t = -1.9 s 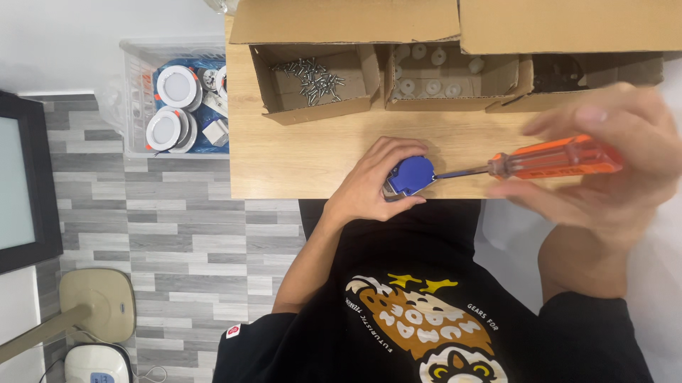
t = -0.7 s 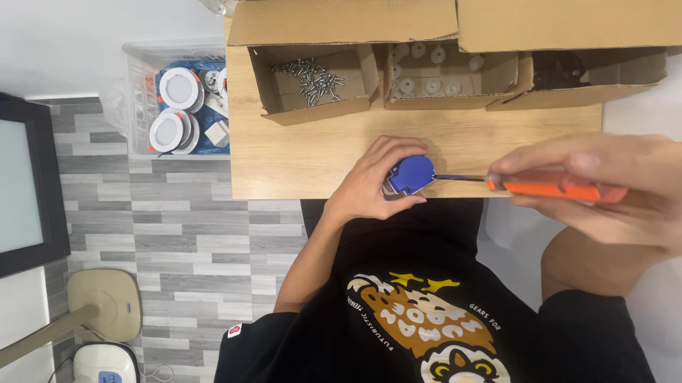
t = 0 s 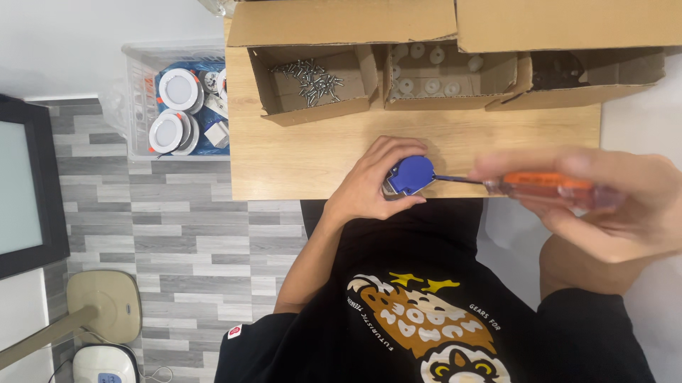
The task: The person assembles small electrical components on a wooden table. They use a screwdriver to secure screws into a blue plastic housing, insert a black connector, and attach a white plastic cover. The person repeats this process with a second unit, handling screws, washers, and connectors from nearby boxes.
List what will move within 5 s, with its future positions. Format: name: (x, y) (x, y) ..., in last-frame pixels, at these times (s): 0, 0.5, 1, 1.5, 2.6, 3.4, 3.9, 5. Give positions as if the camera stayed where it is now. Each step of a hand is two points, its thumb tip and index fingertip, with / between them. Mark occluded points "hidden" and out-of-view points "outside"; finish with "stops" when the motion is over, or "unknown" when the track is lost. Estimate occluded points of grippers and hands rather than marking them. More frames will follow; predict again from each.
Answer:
orange-handled screwdriver: (531, 187) (528, 178) (523, 191) (519, 182) (509, 201) (514, 194) (498, 179) (563, 121)
right hand: (541, 202)/(496, 167) (466, 170)/(549, 179) (514, 215)/(548, 163) (468, 207)/(551, 151) (520, 213)/(531, 190) (532, 200)/(531, 180) (468, 188)/(523, 147) (589, 128)/(559, 125)

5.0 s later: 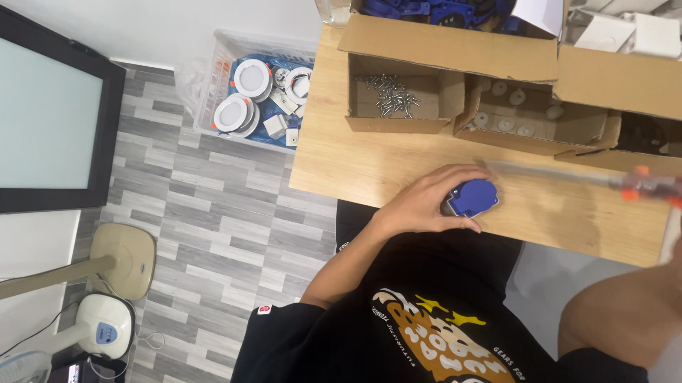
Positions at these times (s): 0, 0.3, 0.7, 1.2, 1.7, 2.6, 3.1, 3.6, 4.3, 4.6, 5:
orange-handled screwdriver: (629, 185) (507, 112) (479, 102) (516, 117) (561, 154) (573, 210) (602, 221) (637, 249) (625, 236) (617, 232) (595, 228)
small silver screw: hidden hidden hidden (445, 94) (425, 110) (423, 171) (448, 196) (479, 227) (493, 212) stops
left hand: (479, 231)/(488, 176) (478, 231)/(486, 172) (479, 230)/(485, 175) (479, 233)/(485, 175) (463, 200)/(459, 165) (426, 174)/(427, 166) (442, 199)/(445, 192) (456, 222)/(488, 186) (466, 223)/(477, 176) (469, 226)/(479, 175) (473, 228)/(484, 181)
right hand: (656, 197)/(622, 188) (513, 119)/(539, 103) (481, 109)/(514, 97) (522, 122)/(569, 116) (592, 164)/(654, 165) (623, 228)/(678, 220) (650, 238)/outside outside (644, 255)/outside (627, 248)/outside (601, 251)/outside

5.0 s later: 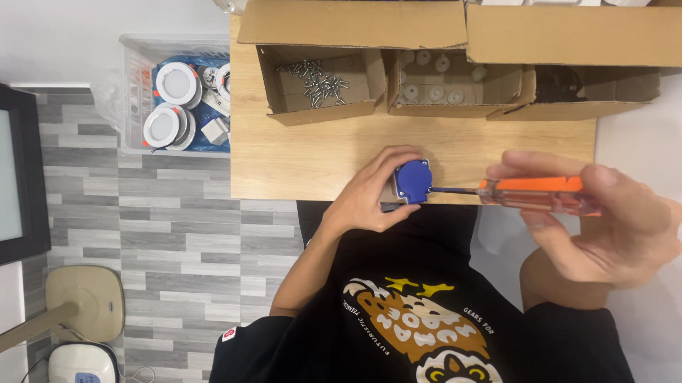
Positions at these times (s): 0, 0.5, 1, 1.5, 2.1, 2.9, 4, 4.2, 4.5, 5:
orange-handled screwdriver: (522, 194) (521, 190) (522, 191) (519, 194) (518, 190) (513, 203) (514, 205) (508, 204) (514, 214) (512, 206)
right hand: (534, 212)/(598, 175) (470, 183)/(578, 136) (510, 215)/(565, 149) (504, 204)/(555, 164) (475, 194)/(561, 148) (482, 220)/(539, 184) (465, 231)/(547, 179) (484, 237)/(534, 188) (505, 227)/(540, 199) (463, 231)/(551, 180)

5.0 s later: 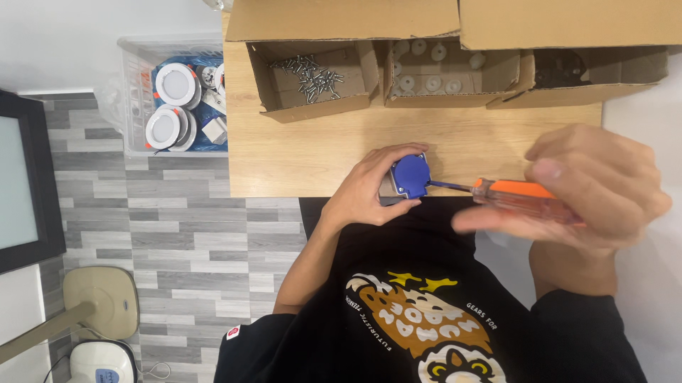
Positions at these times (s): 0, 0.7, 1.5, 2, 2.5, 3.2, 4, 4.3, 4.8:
orange-handled screwdriver: (507, 195) (498, 191) (496, 188) (585, 189) (474, 214) (464, 204) (457, 201) (462, 208) (461, 211)
blue-lidded socket with white housing: (408, 177) (408, 175) (409, 175) (406, 174) (408, 176) (421, 185) (417, 193) (419, 192) (413, 192)
left hand: (420, 203)/(421, 154) (420, 202)/(421, 152) (425, 206)/(420, 154) (422, 201)/(416, 149) (415, 209)/(399, 142) (415, 216)/(402, 145) (415, 225)/(418, 177) (411, 223)/(409, 156) (406, 207)/(405, 162)
right hand: (458, 222)/(546, 167) (458, 207)/(521, 167) (481, 224)/(459, 168) (602, 201)/outside (464, 173)/(449, 149) (434, 206)/(434, 157) (448, 205)/(429, 159) (441, 213)/(438, 164) (426, 224)/(435, 163)

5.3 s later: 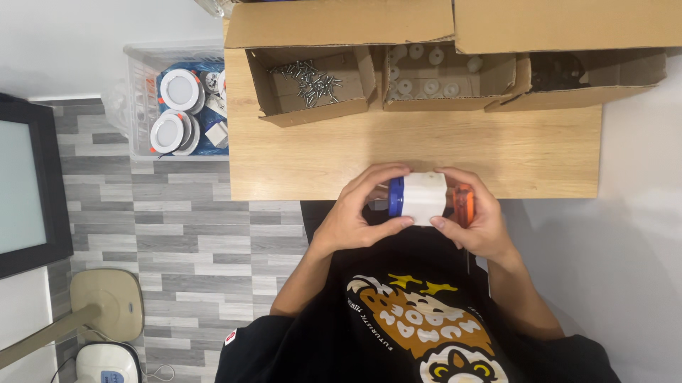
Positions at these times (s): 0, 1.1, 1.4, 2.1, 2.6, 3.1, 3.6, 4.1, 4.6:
blue-lidded socket with white housing: (418, 198) (412, 202) (411, 201) (409, 207) (412, 204) (409, 200) (405, 200) (410, 205) (390, 215)
left hand: (411, 221)/(409, 169) (405, 230)/(404, 170) (401, 214)/(407, 171) (409, 231)/(407, 175) (410, 239)/(409, 175) (406, 229)/(408, 181) (405, 216)/(407, 173) (407, 227)/(408, 182) (395, 239)/(394, 193)
right hand: (433, 219)/(441, 165) (424, 229)/(427, 181) (429, 230)/(430, 182) (419, 234)/(427, 183) (422, 225)/(428, 177) (436, 220)/(434, 174) (417, 227)/(427, 179) (429, 216)/(424, 177) (437, 212)/(427, 177)

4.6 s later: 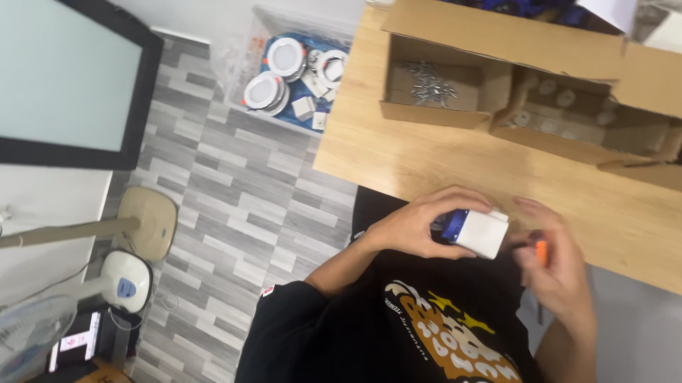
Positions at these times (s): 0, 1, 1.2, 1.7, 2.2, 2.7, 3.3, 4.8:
orange-handled screwdriver: (540, 257) (560, 184) (567, 194) (567, 196) (572, 196) (570, 194) (593, 199) (593, 199)
blue-lidded socket with white housing: (475, 231) (274, 81) (303, 87) hidden hidden hidden hidden hidden
blue socket with black connector: hidden hidden hidden hidden hidden hidden outside (508, 200)
left hand: (471, 256)/(489, 211) (271, 79)/(266, 74) (314, 89)/(298, 81) (345, 105)/(337, 93) outside outside outside (504, 224)/(511, 182)
right hand: (519, 245)/(519, 209) (531, 172)/(542, 166) (532, 176)/(541, 169) (523, 184)/(536, 171) (535, 184)/(543, 172) (534, 185)/(557, 171) (644, 185)/(655, 181) outside

